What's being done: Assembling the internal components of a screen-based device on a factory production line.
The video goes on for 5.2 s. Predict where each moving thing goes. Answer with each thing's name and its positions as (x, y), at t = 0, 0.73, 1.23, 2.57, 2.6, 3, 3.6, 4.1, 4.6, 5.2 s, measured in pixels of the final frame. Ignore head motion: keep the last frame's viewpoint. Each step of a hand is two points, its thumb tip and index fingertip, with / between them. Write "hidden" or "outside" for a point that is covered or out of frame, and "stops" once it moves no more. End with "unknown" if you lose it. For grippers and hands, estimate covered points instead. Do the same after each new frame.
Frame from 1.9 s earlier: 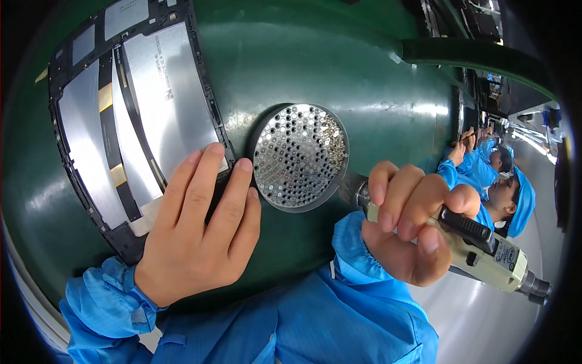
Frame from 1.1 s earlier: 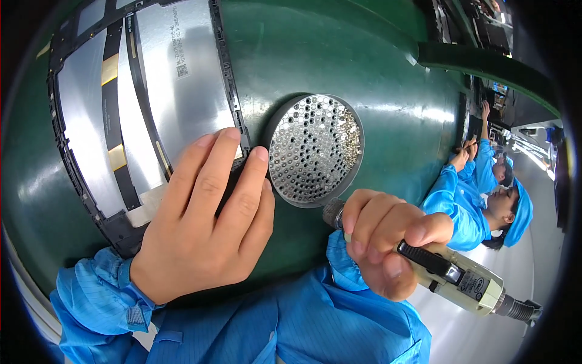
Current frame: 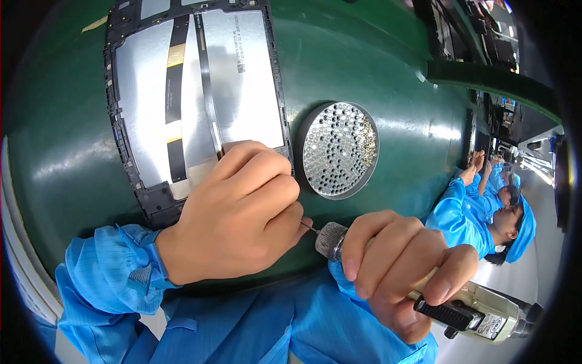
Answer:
pale green electric screwdriver: (436, 296) (421, 319) (441, 291) (334, 323) (334, 321) (322, 322) (434, 262) (475, 205) (466, 194) (463, 189)
black and silver tablet assembly: (198, 100) (181, 114) (203, 101) (174, 109) (175, 108) (177, 113) (184, 87) (180, 96) (199, 100) (209, 114)
left hand: (286, 231)/(289, 208) (283, 226)/(285, 219) (293, 218)/(298, 208) (219, 227)/(226, 207) (220, 227)/(226, 207) (222, 228)/(229, 208) (239, 204)/(264, 181) (240, 203)/(248, 188) (228, 207)/(241, 179) (170, 208)/(186, 184)
right hand: (397, 324)/(440, 291) (389, 346)/(435, 313) (411, 319)/(452, 280) (300, 326)/(354, 269) (300, 325)/(353, 269) (286, 319)/(334, 275) (373, 261)/(395, 215) (458, 184)/(471, 164) (447, 173)/(461, 159) (443, 171)/(459, 158)

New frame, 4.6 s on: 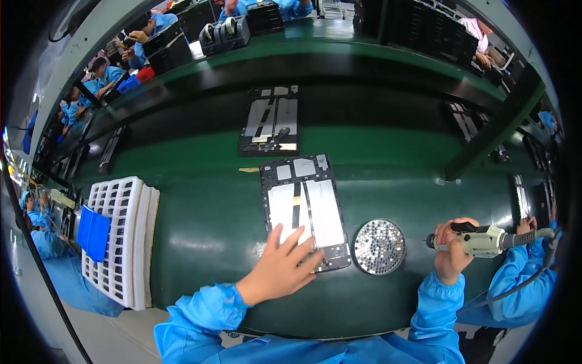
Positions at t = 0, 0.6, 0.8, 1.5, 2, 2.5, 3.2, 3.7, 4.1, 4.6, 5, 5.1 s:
pale green electric screwdriver: (473, 241) (471, 239) (471, 240) (473, 242) (470, 245) (472, 244) (473, 243) (468, 241) (463, 244) (445, 249) (438, 250) (437, 248)
black and silver tablet assembly: (305, 213) (308, 219) (325, 208) (304, 119) (304, 119) (304, 119) (304, 119) (304, 119) (304, 119) hidden hidden hidden
black and silver tablet assembly: (271, 120) (271, 120) (271, 120) (254, 118) (248, 110) (253, 208) (327, 241) (329, 229) (320, 227) stops
left hand: (312, 277)/(322, 258) (277, 274)/(292, 259) (290, 258)/(306, 243) (242, 159)/(236, 128) (221, 145)/(226, 125) (218, 270)/(222, 249) (322, 282)/(324, 264) (337, 284)/(346, 274) stops
right hand: (450, 234)/(459, 219) (449, 234)/(457, 219) (449, 235)/(458, 220) (452, 234)/(462, 221) (449, 239)/(458, 222) (450, 238)/(459, 223) (450, 239)/(455, 217) (452, 239)/(455, 216) (451, 242)/(457, 216) (430, 253)/(438, 227) (420, 257)/(430, 233) (419, 256)/(428, 233)

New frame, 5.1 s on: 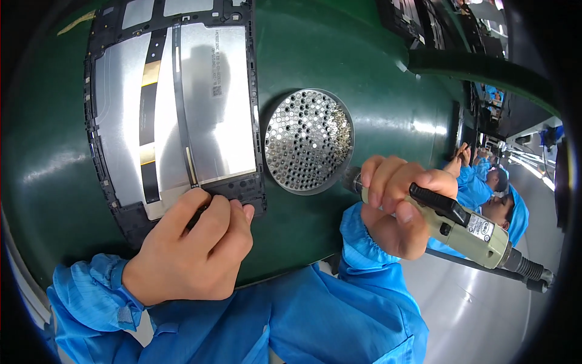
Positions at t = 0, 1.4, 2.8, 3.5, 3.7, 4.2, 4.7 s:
pale green electric screwdriver: (447, 221) (434, 277) (471, 213) (458, 175) (456, 180) (385, 325) (333, 353)
black and silver tablet assembly: (173, 107) (165, 105) (177, 96) (161, 88) (158, 91) (145, 114) (138, 114)
left hand: (233, 222)/(240, 211) (225, 227)/(239, 203) (204, 226)/(230, 211) (201, 232)/(230, 216) (201, 232)/(226, 217) (209, 233)/(218, 214) (224, 226)/(220, 215)
right hand: (403, 214)/(433, 177) (411, 304)/(463, 259) (455, 210)/(487, 170) (412, 158)/(444, 119) (412, 165)/(442, 125) (347, 356)/(408, 319) (279, 332)/(330, 324)

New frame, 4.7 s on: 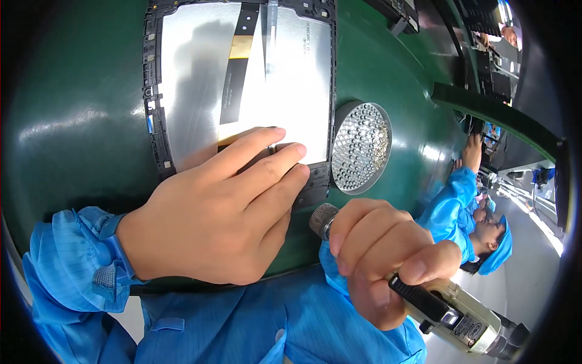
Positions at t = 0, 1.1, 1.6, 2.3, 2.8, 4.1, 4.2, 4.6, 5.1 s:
pale green electric screwdriver: (420, 293) (469, 247) (461, 219) (458, 214) (455, 208) stops
black and silver tablet assembly: (244, 84) (228, 80) (217, 70) hidden hidden hidden hidden hidden hidden
black and silver tablet assembly: (397, 12) (397, 12) (397, 12) (397, 12) hidden (195, 89) (195, 84) (189, 80) (187, 84)
left hand: (275, 211)/(275, 200) (254, 210)/(255, 202) (220, 203)/(241, 182) outside outside (207, 218)/(218, 206) (220, 224)/(237, 211) (205, 230)/(225, 220) (222, 222)/(233, 212)
right hand: (367, 294)/(423, 268) (456, 236)/(486, 212) (442, 200)/(464, 182) (437, 190)/(458, 181) (433, 183)/(455, 175) (446, 188)/(459, 171) stops

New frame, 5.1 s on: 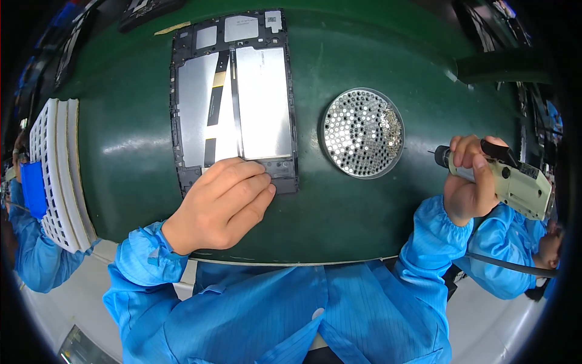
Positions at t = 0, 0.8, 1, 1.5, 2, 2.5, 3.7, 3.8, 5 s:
pale green electric screwdriver: (498, 177) (511, 165) (501, 194) (472, 163) (471, 189) (384, 214) (480, 197) (478, 198) (480, 212)
black and silver tablet assembly: (234, 106) (248, 92) (244, 95) (244, 95) (246, 95) (243, 99) stops
left hand: (261, 202)/(266, 190) (278, 192)/(301, 177) (277, 198)/(300, 181) (279, 195)/(298, 181) (286, 196)/(300, 178) (296, 194)/(300, 170) (283, 196)/(301, 178) (282, 196)/(301, 179) (281, 196)/(294, 180)
right hand: (480, 162)/(489, 134) (518, 182)/(515, 116) (469, 183)/(493, 123) (436, 169)/(454, 121) (461, 217)/(487, 145) (351, 241)/(386, 194) (457, 195)/(477, 149) (452, 195)/(473, 148) (460, 214)/(487, 161)

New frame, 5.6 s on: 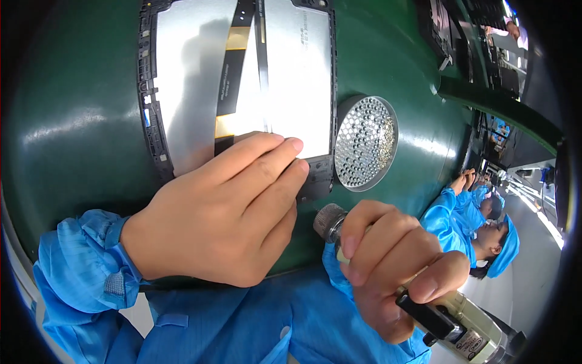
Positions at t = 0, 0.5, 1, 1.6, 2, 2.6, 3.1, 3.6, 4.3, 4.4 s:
pale green electric screwdriver: (423, 296) (416, 296) (470, 247) (471, 219) (472, 215) (472, 220) (463, 186) (462, 174) (467, 179) (466, 178)
black and silver tablet assembly: (241, 82) (251, 80) (237, 78) (223, 74) (221, 66) outside outside stops
black and silver tablet assembly: (438, 32) (438, 32) (438, 32) (438, 32) (438, 32) (438, 32) (452, 5) (483, 22) (273, 118) (269, 123)
left hand: (274, 208)/(276, 199) (282, 202)/(284, 192) (281, 200)/(280, 192) (255, 202)/(268, 191) (244, 204)/(282, 180) outside (385, 10)/outside outside (183, 213)/(218, 178) (218, 224)/(252, 202)
right hand: (404, 324)/(420, 287) (367, 320)/(406, 271) (460, 248)/(491, 220) (460, 215)/(483, 190) (460, 207)/(479, 183) (451, 199)/(468, 185) (448, 172)/(464, 154) (448, 172)/(456, 145) stops

